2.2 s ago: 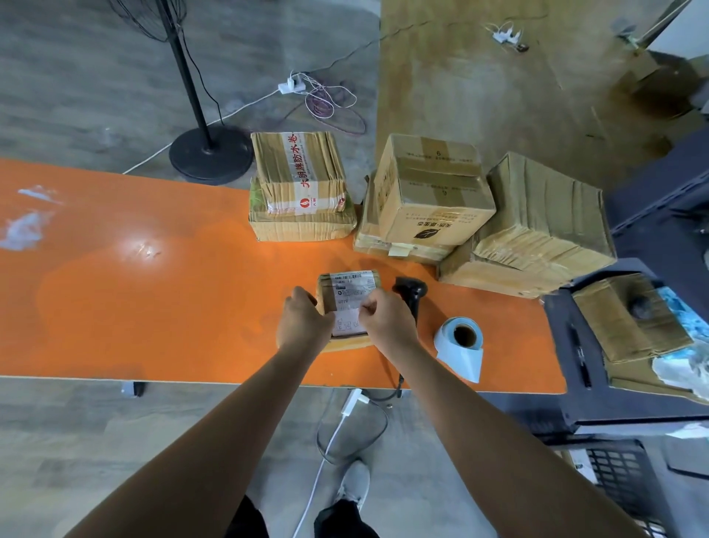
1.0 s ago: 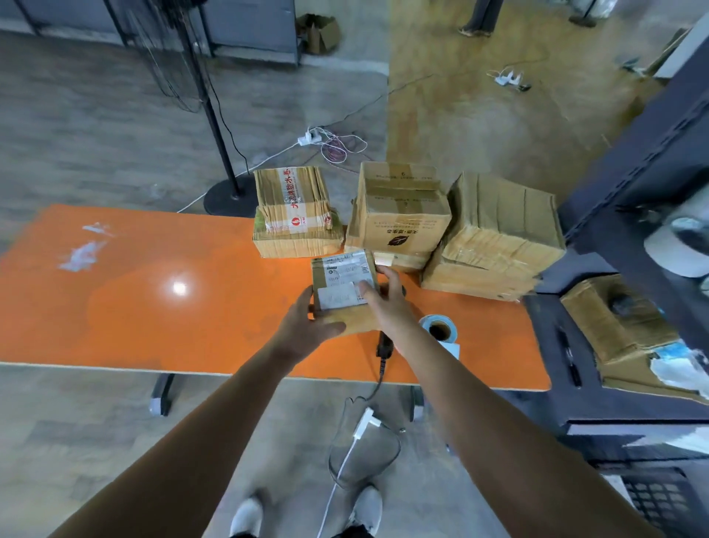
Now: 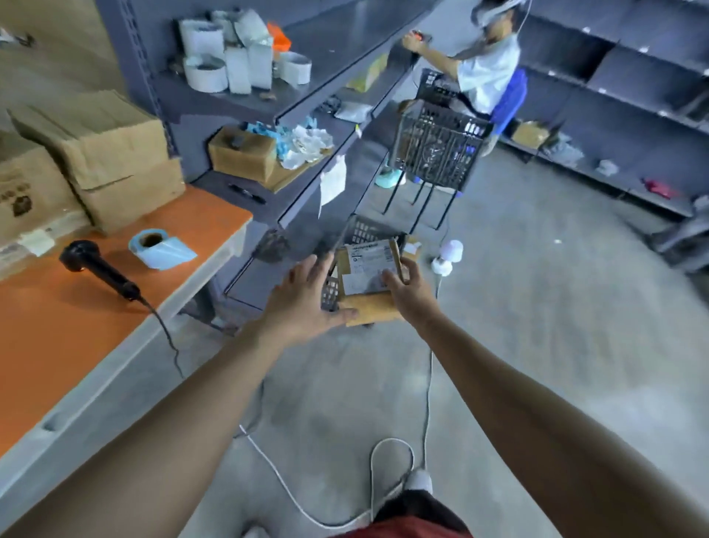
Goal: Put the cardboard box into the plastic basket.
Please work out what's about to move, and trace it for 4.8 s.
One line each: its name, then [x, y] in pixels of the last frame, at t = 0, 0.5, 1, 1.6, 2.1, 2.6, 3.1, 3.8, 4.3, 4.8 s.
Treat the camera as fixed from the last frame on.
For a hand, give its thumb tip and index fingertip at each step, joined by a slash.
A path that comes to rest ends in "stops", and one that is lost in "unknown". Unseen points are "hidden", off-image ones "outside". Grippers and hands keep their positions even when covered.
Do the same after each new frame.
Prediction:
small cardboard box with yellowish tape: [370, 282] [523, 295] [529, 253] [438, 194] [410, 204] [382, 250] [383, 263] [382, 254] [401, 238] [401, 238]
small white sticker label: [358, 285] [518, 295] [525, 253] [435, 197] [417, 208] [390, 248] hidden hidden hidden hidden
left hand: [356, 311]/[327, 247] [545, 318]/[495, 269] [529, 268]/[489, 235] [440, 198]/[409, 186] [417, 208]/[390, 206] [386, 250]/[364, 249] [381, 262]/[361, 261] [388, 257]/[367, 256] [437, 196]/[408, 202] [477, 181]/[450, 190]
right hand: [386, 270]/[396, 259] [545, 290]/[545, 282] [548, 243]/[538, 243] [444, 181]/[445, 182] [414, 200]/[404, 190] [387, 246]/[370, 244] [382, 256]/[370, 260] [383, 252]/[372, 249] [429, 195]/[414, 188] [464, 175]/[440, 165]

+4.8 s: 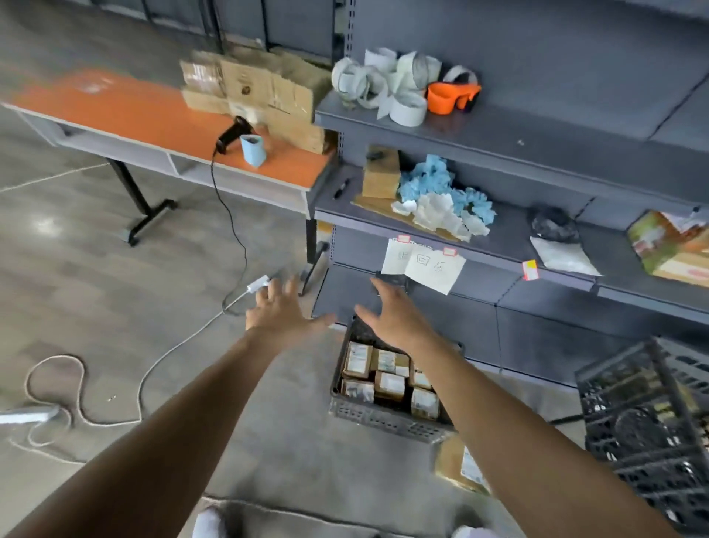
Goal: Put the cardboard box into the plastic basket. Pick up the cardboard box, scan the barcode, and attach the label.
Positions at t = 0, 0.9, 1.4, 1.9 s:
left hand: [337, 316]/[298, 272] [159, 157]/[130, 130] [195, 96]/[170, 77] [181, 61]/[166, 50]
right hand: [354, 305]/[370, 275] [177, 155]/[206, 138] [204, 96]/[223, 86] [187, 54]/[207, 54]

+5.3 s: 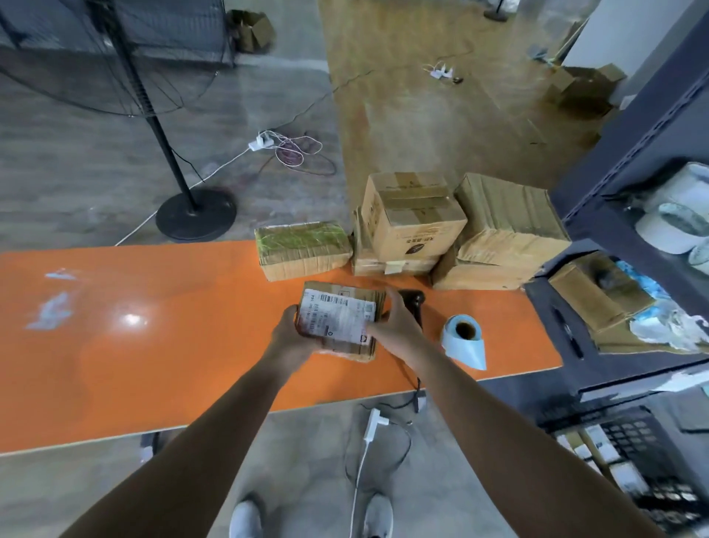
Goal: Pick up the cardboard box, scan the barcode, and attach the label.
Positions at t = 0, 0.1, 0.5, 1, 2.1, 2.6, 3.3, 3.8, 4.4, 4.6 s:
cardboard box with red-lettered white tape: [339, 319] [339, 324] [357, 322] [354, 319] [344, 333] [352, 324] [355, 309] [360, 326] stops
black handheld barcode scanner: [413, 305] [413, 305] [413, 305] [410, 322] [373, 305] [410, 311] [413, 320] [418, 338] stops
blue roll of labels: [463, 337] [463, 337] [463, 337] [463, 337] [463, 337] [463, 337] [463, 337] [464, 321] [420, 301] [399, 300]
right hand: [366, 325]/[380, 291] [367, 326]/[379, 312] [392, 329]/[396, 328] [409, 327]/[415, 319] [361, 291]/[370, 312] [398, 301]/[401, 318] [420, 317]/[420, 309] [454, 330]/[452, 314] [419, 313]/[424, 270] [406, 294]/[408, 265]

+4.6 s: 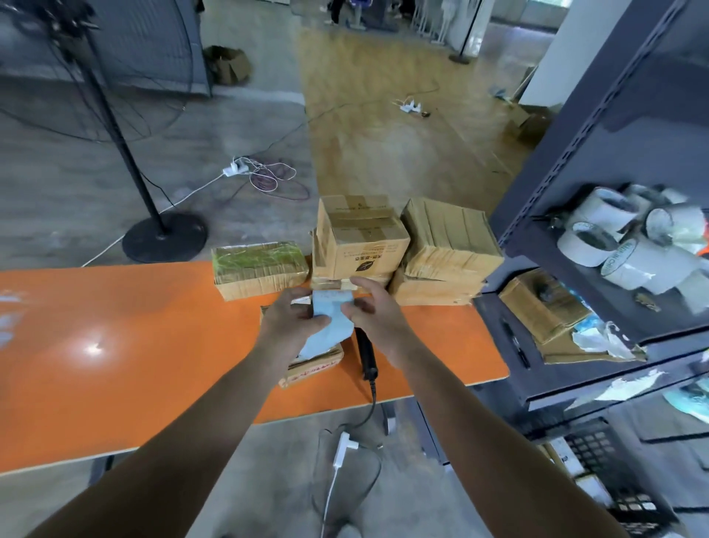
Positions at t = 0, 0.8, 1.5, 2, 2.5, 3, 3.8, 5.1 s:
cardboard box with red-lettered white tape: [307, 357] [307, 357] [307, 357] [307, 357] [307, 357] [307, 357] [307, 357] [302, 328]
blue roll of labels: [331, 311] [288, 310] [316, 304] [365, 315] [400, 340] [399, 351] stops
small white sticker label with writing: hidden [299, 303] [320, 297] [360, 307] [377, 323] [355, 326] [298, 346] [299, 346]
left hand: [328, 317]/[311, 293] [288, 324]/[282, 286] [313, 312]/[306, 293] [338, 302]/[347, 304] [360, 323]/[364, 322] [334, 327]/[345, 330] [279, 347]/[277, 341] [288, 360]/[275, 342]
right hand: [342, 305]/[347, 279] [315, 298]/[314, 288] [328, 316]/[334, 288] [376, 321]/[376, 281] [407, 344]/[400, 316] [380, 331]/[379, 322] [312, 338]/[317, 349] [314, 340]/[335, 328]

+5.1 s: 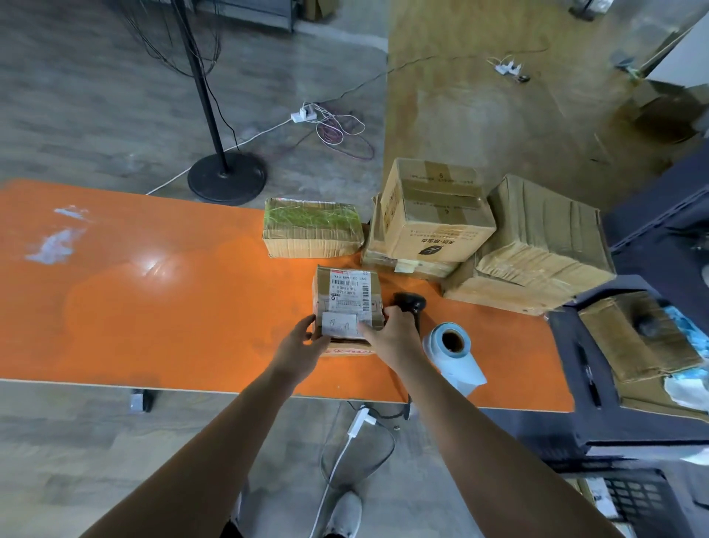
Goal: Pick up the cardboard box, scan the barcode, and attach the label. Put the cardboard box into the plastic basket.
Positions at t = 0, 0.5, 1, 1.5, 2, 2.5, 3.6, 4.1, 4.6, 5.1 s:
cardboard box with red-lettered white tape: [348, 308] [371, 314] [437, 396] outside hidden hidden outside outside outside outside
small white sticker label with writing: [340, 325] [354, 319] [418, 387] outside hidden hidden outside outside outside hidden
left hand: [326, 338]/[315, 314] [349, 342]/[339, 311] [390, 465]/[385, 355] outside unknown
right hand: [358, 323]/[382, 313] [389, 309]/[407, 304] [463, 402]/[500, 391] outside unknown

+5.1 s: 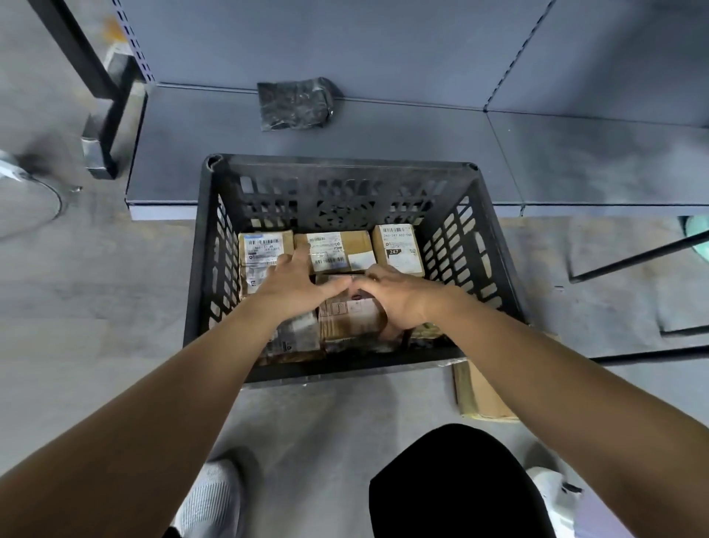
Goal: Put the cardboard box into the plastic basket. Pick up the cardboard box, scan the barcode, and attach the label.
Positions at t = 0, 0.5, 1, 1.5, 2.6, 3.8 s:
cardboard box with red-lettered white tape: [352, 315] [359, 329] [358, 329] [358, 328] [358, 328] hidden
left hand: [353, 279]/[310, 240] [341, 295]/[313, 266] [357, 307]/[331, 272] [460, 181]/[335, 87] unknown
right hand: [381, 339]/[347, 289] [381, 329]/[370, 303] [377, 323]/[377, 297] [501, 185]/[514, 152] unknown

